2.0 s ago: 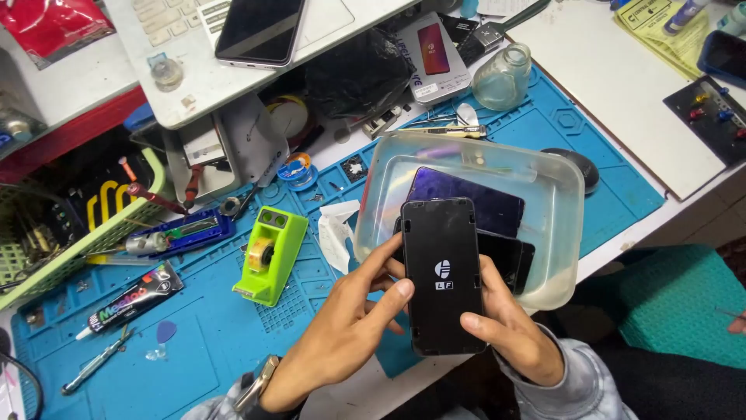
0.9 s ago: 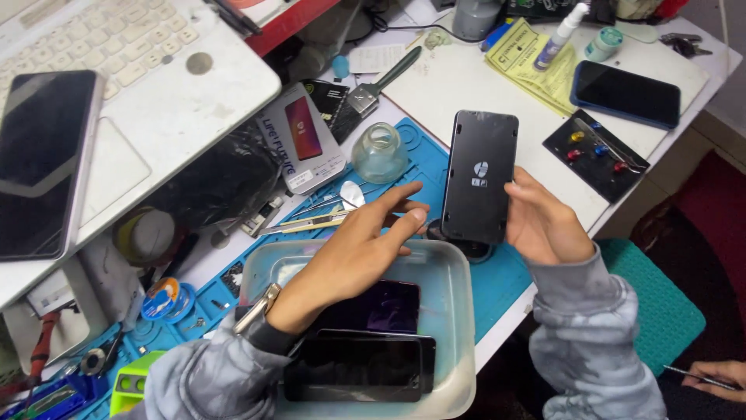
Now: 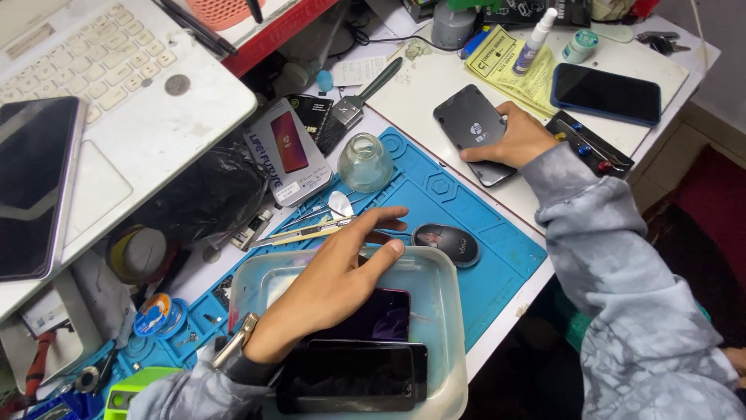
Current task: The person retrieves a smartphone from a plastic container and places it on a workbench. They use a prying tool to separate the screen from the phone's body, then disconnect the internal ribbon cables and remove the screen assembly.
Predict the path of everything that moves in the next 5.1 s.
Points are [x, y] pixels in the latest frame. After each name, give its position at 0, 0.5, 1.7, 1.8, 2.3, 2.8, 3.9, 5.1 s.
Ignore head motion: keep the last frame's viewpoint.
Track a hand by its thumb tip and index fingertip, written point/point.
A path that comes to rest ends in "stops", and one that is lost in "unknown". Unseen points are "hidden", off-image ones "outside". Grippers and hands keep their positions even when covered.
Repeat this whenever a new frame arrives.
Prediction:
dark smartphone: [347, 375] [347, 375] [347, 375] [347, 375] [342, 376] outside outside outside
left hand: [399, 243]/[409, 212] [340, 283]/[356, 245] outside outside outside outside outside outside
right hand: [463, 155]/[493, 121] [463, 159]/[483, 106] outside/[314, 359] outside/[312, 360] [351, 403]/[337, 342] outside outside outside

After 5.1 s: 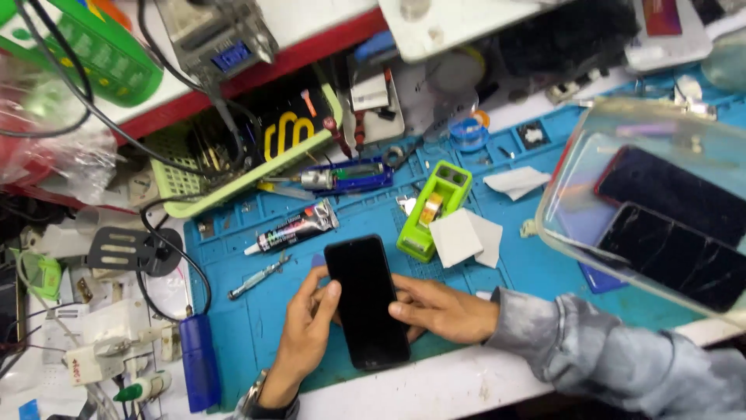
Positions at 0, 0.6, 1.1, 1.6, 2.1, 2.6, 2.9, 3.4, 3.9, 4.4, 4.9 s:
dark smartphone: [367, 302] [353, 304] [363, 313] [364, 317] [372, 313] [386, 315] [391, 311] [391, 322] stops
blue prying pick: [318, 261] [318, 261] [318, 261] [318, 261] [318, 261] [291, 278] [305, 305] [320, 324] stops
left hand: [335, 286]/[346, 271] [320, 285]/[338, 274] [329, 297]/[344, 284] [327, 307]/[339, 292] [307, 297]/[299, 279] [262, 282]/[282, 291] [289, 300]/[302, 323] [303, 300]/[304, 300] [269, 293]/[272, 299] [230, 288]/[236, 294] [204, 244]/[202, 252]
right hand: [388, 308]/[361, 275] [374, 308]/[357, 280] [384, 325]/[363, 289] [392, 320]/[370, 295] [383, 320]/[362, 285] [391, 341]/[372, 308] [395, 319]/[378, 291] [391, 320]/[374, 305] [395, 320]/[376, 306] stops

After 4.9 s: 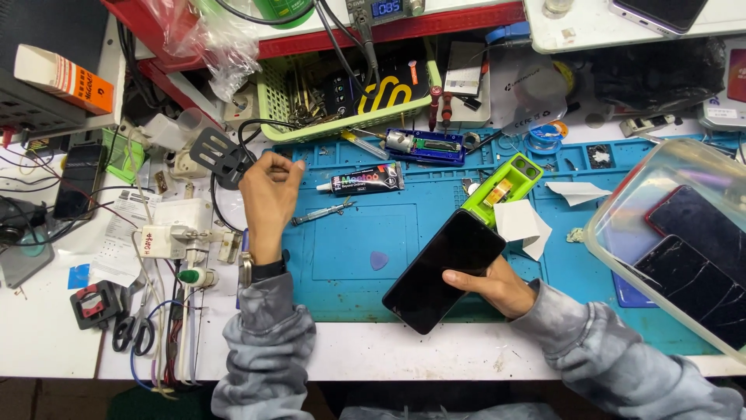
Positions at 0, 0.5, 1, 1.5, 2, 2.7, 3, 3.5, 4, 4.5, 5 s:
dark smartphone: [444, 271] [443, 272] [443, 271] [447, 254] [430, 262] [442, 245] [451, 243] [462, 241] [458, 249] [457, 247] [448, 246]
blue prying pick: [379, 260] [379, 260] [379, 260] [379, 260] [379, 260] [378, 261] [412, 250] [445, 289] [447, 291] [443, 296] [430, 289]
left hand: [298, 163]/[294, 170] [307, 165]/[304, 170] [312, 167]/[309, 181] [382, 215]/[381, 220] [393, 216]/[399, 224] [376, 268]/[376, 257] [426, 255]/[423, 261] [461, 294]/[450, 307] [450, 285]/[450, 295] [447, 292]/[438, 311] [441, 292]/[425, 311]
right hand: [449, 274]/[436, 254] [450, 274]/[436, 254] [448, 275]/[435, 253] [453, 267]/[439, 249] [498, 239]/[409, 258] [455, 257]/[424, 236] [456, 264]/[434, 221] [466, 264]/[447, 211] [457, 263]/[442, 228] [456, 257]/[441, 228] [443, 260]/[440, 229]

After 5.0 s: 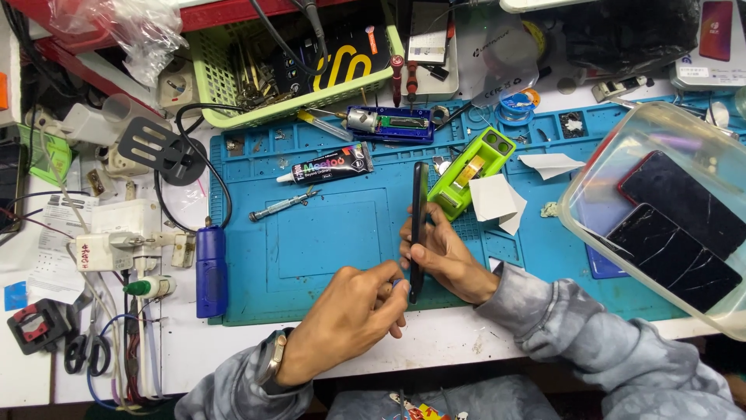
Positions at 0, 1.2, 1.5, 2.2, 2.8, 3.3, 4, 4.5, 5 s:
dark smartphone: [418, 233] [414, 233] [407, 235] [387, 265] [413, 268] stops
blue prying pick: [400, 283] hidden hidden hidden [357, 213] hidden hidden hidden hidden
left hand: [412, 287]/[396, 308] [406, 277]/[390, 302] [405, 277]/[395, 301] [330, 211]/[345, 228] [344, 204]/[356, 221] [360, 229]/[368, 236] [407, 259]/[418, 260] [422, 260]/[429, 265] [409, 256]/[400, 267]
right hand: [413, 251]/[409, 215] [405, 251]/[409, 222] [403, 256]/[400, 220] [372, 311]/[374, 237] [413, 294]/[370, 239] [421, 265]/[374, 256] [413, 239]/[373, 279] [409, 252]/[406, 299] [410, 248]/[403, 291]

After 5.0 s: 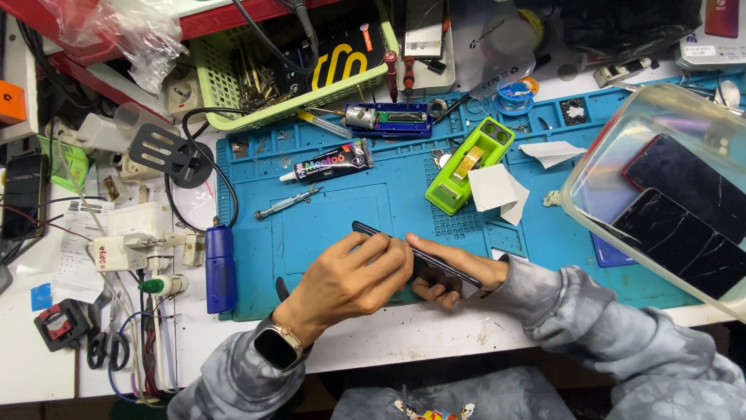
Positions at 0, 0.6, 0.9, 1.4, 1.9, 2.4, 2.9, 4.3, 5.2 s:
dark smartphone: [417, 259] [416, 257] [411, 253] [412, 259] [413, 262] [414, 266] [400, 271] [372, 241] [375, 245]
blue prying pick: hidden hidden hidden hidden hidden hidden [376, 247] [341, 213] [345, 215]
folded white paper: [498, 191] [498, 191] [498, 191] [498, 191] [498, 191] [498, 191] [498, 191] [539, 162] [545, 151]
left hand: [405, 248]/[397, 260] [372, 226]/[367, 238] [362, 219]/[360, 233] [358, 218]/[359, 238] [345, 212]/[356, 235] [362, 233]/[367, 245] [374, 239]/[379, 248] [337, 200]/[344, 211] [342, 205]/[350, 213]
right hand: [411, 243]/[406, 286] [407, 241]/[402, 281] [404, 236]/[395, 279] [407, 247]/[402, 290] [411, 251]/[389, 286] [417, 268]/[369, 249] [403, 248]/[386, 245] [452, 216]/[501, 166] [432, 202]/[512, 123]

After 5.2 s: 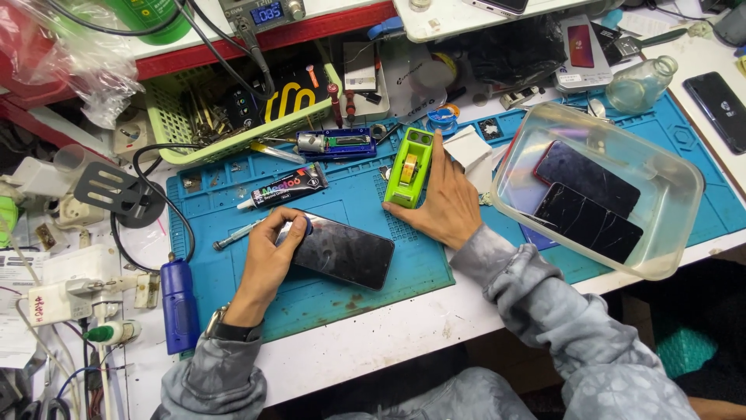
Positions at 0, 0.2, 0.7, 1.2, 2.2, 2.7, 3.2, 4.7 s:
dark smartphone: [338, 251] [337, 250] [339, 252] [338, 254] [340, 258] [340, 259] [345, 263] [350, 273]
blue prying pick: [308, 226] [309, 227] [311, 227] [311, 227] [313, 231] [314, 231] [319, 236] [321, 246]
green tape dispenser: [410, 169] [409, 169] [403, 170] [397, 171] [419, 192] stops
blue silicone repair mat: [305, 239] [305, 239] [305, 239] [305, 239] [305, 239] [305, 239] [313, 243] [325, 261]
left hand: [304, 216]/[311, 224] [305, 217]/[313, 224] [306, 216]/[314, 224] [308, 217]/[315, 225] [310, 221]/[315, 232] [311, 223]/[315, 233] [315, 228]/[319, 237] [320, 238]/[321, 248]
right hand: [384, 206]/[440, 132] [384, 209]/[437, 120] [394, 215]/[417, 118] [404, 220]/[418, 131] [416, 296]/[415, 294] [422, 293]/[419, 293] [420, 303]/[423, 303] [420, 309]/[424, 307]

